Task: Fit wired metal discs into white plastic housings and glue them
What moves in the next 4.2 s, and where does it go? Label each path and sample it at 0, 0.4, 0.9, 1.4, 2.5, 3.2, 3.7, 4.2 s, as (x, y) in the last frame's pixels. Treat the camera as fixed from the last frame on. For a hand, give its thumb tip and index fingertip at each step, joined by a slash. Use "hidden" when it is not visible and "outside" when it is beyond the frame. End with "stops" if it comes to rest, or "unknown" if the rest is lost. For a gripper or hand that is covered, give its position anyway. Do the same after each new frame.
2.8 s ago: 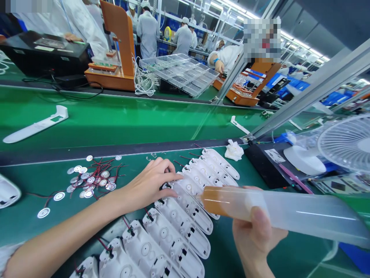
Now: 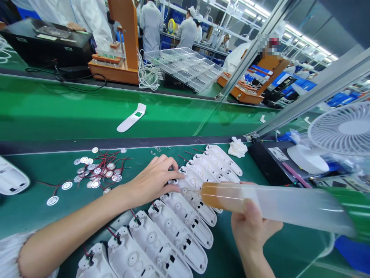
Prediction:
large translucent glue syringe with green cap: (279, 227) (283, 239) (269, 235) (270, 233) (272, 235) (282, 261) (265, 264) (263, 265)
left hand: (177, 189)/(185, 178) (170, 207)/(181, 192) (171, 207)/(179, 193) (172, 205)/(179, 194) (171, 205)/(179, 193) (162, 224)/(176, 203) (160, 228)/(171, 212) (160, 230)/(171, 211)

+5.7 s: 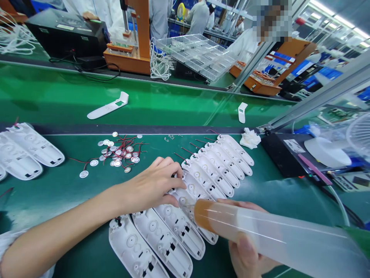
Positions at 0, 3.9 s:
left hand: (176, 203)/(186, 189) (162, 209)/(165, 209)

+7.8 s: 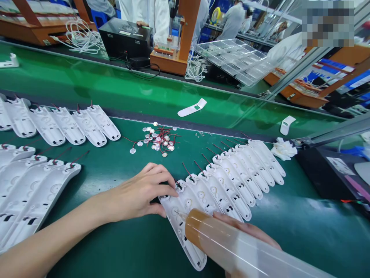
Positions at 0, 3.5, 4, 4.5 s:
large translucent glue syringe with green cap: (249, 256) (329, 192) (344, 205) (344, 200)
right hand: (239, 275)/(240, 222) (319, 171)/(306, 170) (305, 167)/(305, 172) (303, 151)/(293, 149)

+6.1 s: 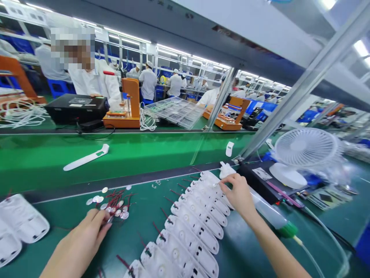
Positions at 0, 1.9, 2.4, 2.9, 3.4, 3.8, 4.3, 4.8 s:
metal disc with red and black wires: hidden (135, 222) (166, 242) (217, 184) (215, 183) (213, 183) hidden hidden
metal disc with red and black wires: hidden hidden hidden hidden hidden (118, 199) (124, 205) (150, 216)
left hand: (107, 219)/(105, 222) (137, 227)/(139, 218) (151, 235)/(156, 231) (130, 209)/(130, 207) (127, 209)/(126, 207) (118, 206)/(117, 201) (126, 211)/(124, 204) (145, 214)/(148, 216)
right hand: (221, 180)/(221, 184) (208, 175)/(204, 179) (185, 228)/(182, 238) (220, 185)/(219, 189) (219, 187)/(216, 187) (217, 185)/(210, 188) (218, 175)/(211, 177) (152, 219)/(147, 209)

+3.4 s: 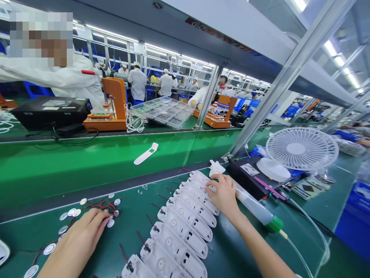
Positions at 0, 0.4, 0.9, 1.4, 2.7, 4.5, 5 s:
metal disc with red and black wires: hidden (98, 210) (101, 218) (129, 228) (204, 191) hidden hidden
metal disc with red and black wires: hidden hidden hidden hidden hidden (145, 249) (200, 201)
left hand: (109, 221)/(109, 218) (96, 219)/(97, 213) (103, 225)/(102, 216) (122, 227)/(126, 228) (109, 221)/(116, 216) unknown
right hand: (208, 187)/(206, 188) (206, 185)/(200, 188) (206, 175)/(200, 177) (132, 231)/(126, 220) (208, 190)/(208, 195) (147, 248)/(153, 249) (204, 201)/(202, 205)

